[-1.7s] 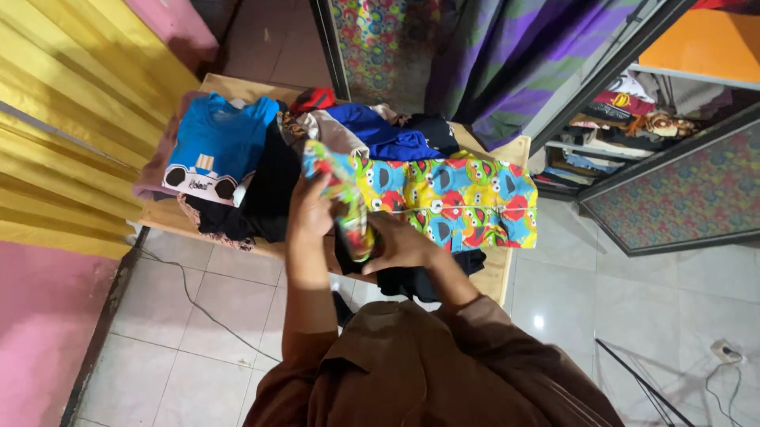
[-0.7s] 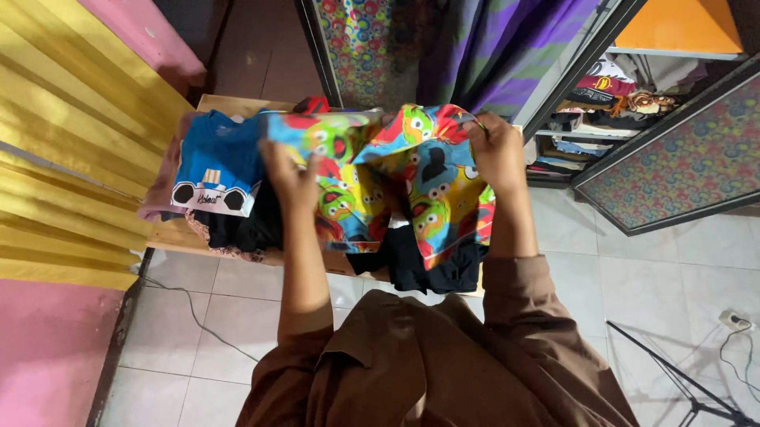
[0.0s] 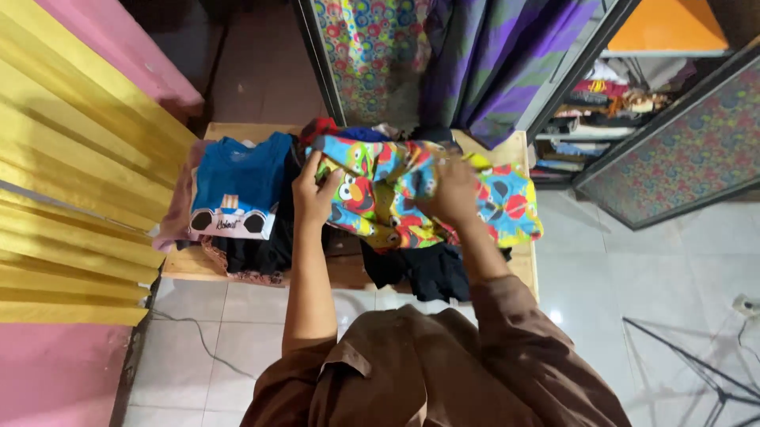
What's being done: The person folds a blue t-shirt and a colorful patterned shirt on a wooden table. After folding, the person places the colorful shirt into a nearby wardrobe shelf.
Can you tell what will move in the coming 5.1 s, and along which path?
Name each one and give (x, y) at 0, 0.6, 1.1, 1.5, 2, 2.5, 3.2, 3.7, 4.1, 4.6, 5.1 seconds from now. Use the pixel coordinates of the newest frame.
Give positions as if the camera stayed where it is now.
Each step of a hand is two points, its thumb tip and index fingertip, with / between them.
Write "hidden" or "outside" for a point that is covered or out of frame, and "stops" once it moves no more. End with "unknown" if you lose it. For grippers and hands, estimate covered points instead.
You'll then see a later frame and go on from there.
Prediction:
colorful cartoon-patterned shirt: (416, 193) (415, 200) (460, 184) (463, 182) (454, 198) (404, 149) (407, 149) (416, 189) (424, 187) (439, 205) (456, 187)
left hand: (338, 170)/(319, 146) (350, 182)/(335, 154) (363, 183)/(348, 172) (340, 168)/(337, 164) (402, 198)/(388, 185) (342, 146)/(347, 141) (324, 67)/(325, 65) (404, 128)/(414, 109) (378, 144)/(339, 129) (377, 228)/(352, 233) (325, 196)/(322, 197)
right hand: (417, 191)/(439, 146) (435, 198)/(441, 189) (562, 130)/(561, 120) (592, 118)/(601, 102) (445, 223)/(465, 191) (464, 172)/(471, 156) (502, 149)/(518, 140) (454, 165)/(455, 155) (513, 137)/(505, 148) (529, 186)/(531, 191) (576, 156)/(582, 148)

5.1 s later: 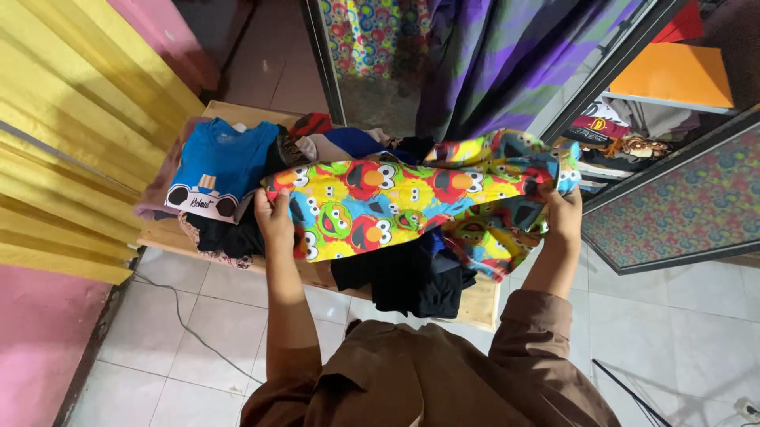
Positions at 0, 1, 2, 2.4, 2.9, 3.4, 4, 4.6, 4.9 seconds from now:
colorful cartoon-patterned shirt: (416, 199) (413, 237) (415, 235) (396, 207) (391, 209) (399, 208) (401, 210) (410, 200) (406, 204)
left hand: (285, 189)/(282, 189) (297, 283)/(300, 280) (277, 268)/(286, 265) (290, 250)/(276, 256) (271, 252)/(277, 242) (282, 250)/(294, 245) (241, 267)/(263, 252) (415, 227)/(401, 210) (464, 213)/(461, 187)
right hand: (542, 186)/(548, 178) (541, 256)/(538, 257) (567, 249)/(551, 250) (548, 208)/(543, 208) (531, 217)/(529, 211) (543, 209)/(533, 211) (542, 213)/(542, 210) (501, 212)/(522, 189) (491, 198)/(488, 179)

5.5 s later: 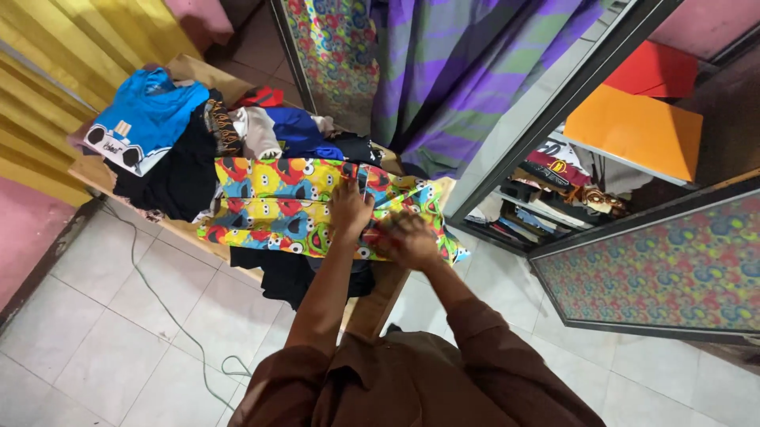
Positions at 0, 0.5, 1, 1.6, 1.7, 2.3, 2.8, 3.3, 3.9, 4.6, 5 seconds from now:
left hand: (372, 194)/(352, 177) (377, 220)/(363, 210) (367, 197)/(358, 186) (367, 195)/(357, 183) (362, 181)/(356, 171) (363, 194)/(361, 178) (387, 231)/(372, 204) (297, 226)/(272, 214) (223, 230)/(199, 234) (236, 209)/(235, 199) (224, 198)/(232, 190)
right hand: (381, 246)/(379, 222) (412, 241)/(410, 222) (408, 260)/(414, 207) (421, 236)/(424, 226) (415, 249)/(421, 222) (410, 254)/(419, 224) (416, 239)/(421, 228) (430, 253)/(470, 255) (427, 241)/(435, 245) (260, 249)/(271, 223) (265, 242)/(280, 219)

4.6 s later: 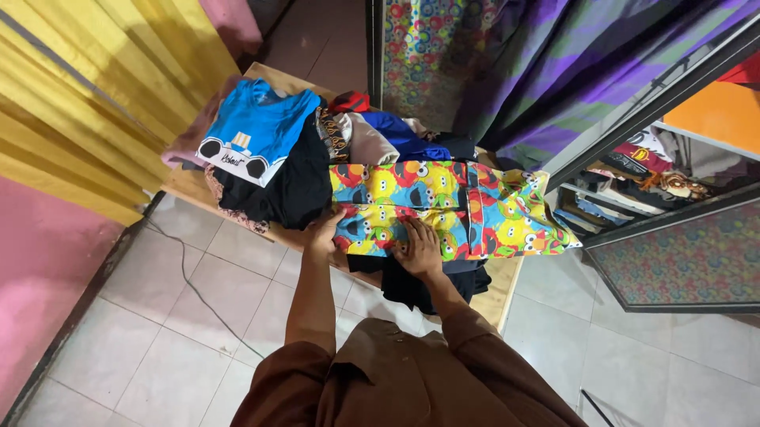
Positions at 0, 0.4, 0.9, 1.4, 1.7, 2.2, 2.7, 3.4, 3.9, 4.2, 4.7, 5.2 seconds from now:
colorful cartoon-patterned shirt: (439, 211) (442, 206) (478, 204) (476, 193) (480, 194) (481, 201) (478, 198) (476, 197) (473, 197) (467, 199) (465, 197) (473, 201)
left hand: (347, 207)/(338, 198) (339, 196)/(342, 189) (432, 197)/(435, 175) (437, 232)/(421, 205) (432, 239)/(416, 200) (423, 210)/(397, 188) (417, 183)/(411, 176) (453, 193)/(449, 181) (473, 214)/(459, 181) (462, 236)/(448, 199) (430, 235)/(439, 217) (438, 213)/(419, 194)
right hand: (395, 242)/(405, 217) (396, 236)/(407, 212) (436, 187)/(428, 175) (455, 177)/(449, 182) (444, 182)/(455, 169) (446, 193)/(470, 171) (439, 206)/(459, 178) (466, 183)/(445, 177) (496, 192)/(490, 188) (491, 194)/(485, 186) (492, 195)/(487, 187) (445, 235)/(462, 198)

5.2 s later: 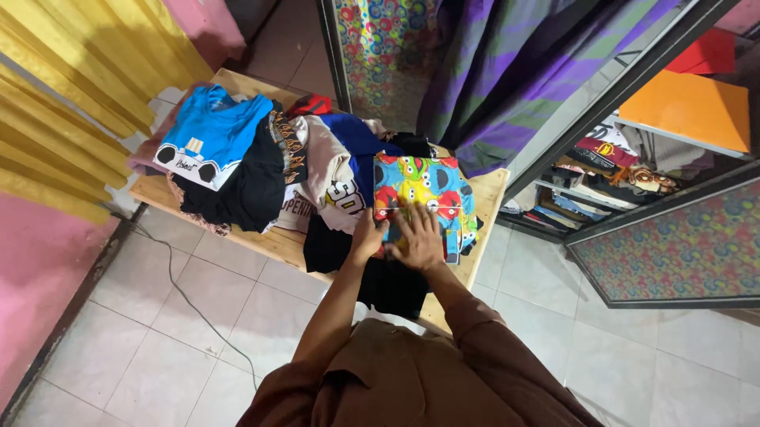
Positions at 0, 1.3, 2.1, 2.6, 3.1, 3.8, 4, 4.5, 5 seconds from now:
colorful cartoon-patterned shirt: (422, 206) (421, 208) (420, 205) (417, 203) (432, 168) (434, 214) (479, 215) (606, 253) (623, 237)
left hand: (391, 218)/(373, 200) (390, 212)/(387, 203) (388, 201)/(387, 200) (385, 198)/(387, 183) (442, 246)/(447, 205) (379, 214)/(357, 204) (418, 223)/(430, 222) (540, 235)/(536, 216) (581, 210)/(581, 199)
right hand: (390, 241)/(404, 203) (371, 265)/(370, 256) (411, 227)/(428, 201) (412, 201)/(425, 198) (481, 206)/(460, 178) (456, 227)/(448, 214) (505, 233)/(496, 215) (721, 287)/(676, 253) (705, 260)/(691, 251)

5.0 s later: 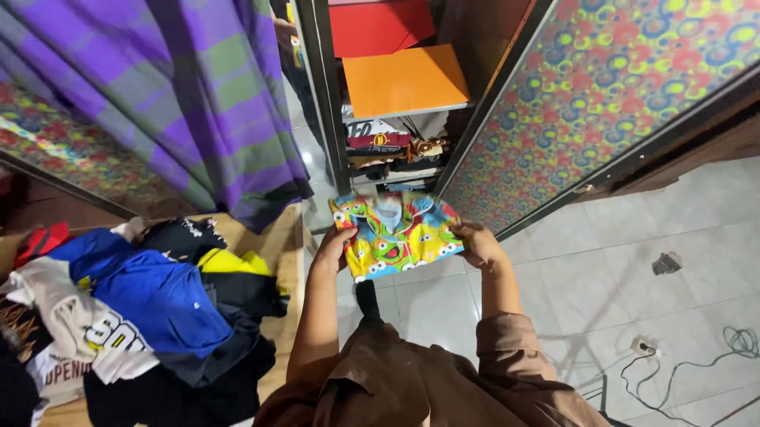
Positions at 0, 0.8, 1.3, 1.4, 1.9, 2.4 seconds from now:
colorful cartoon-patterned shirt: (395, 235) (411, 103) (420, 96) (426, 74) (438, 17) (425, 11)
left hand: (355, 228)/(355, 216) (374, 110)/(368, 96) (384, 95)/(375, 77) (387, 77)/(381, 58) outside (386, 15)/outside
right hand: (455, 225)/(447, 220) (465, 114)/(460, 106) (476, 95)/(473, 87) (481, 84)/(478, 75) (487, 19)/(481, 18) (460, 26)/(472, 25)

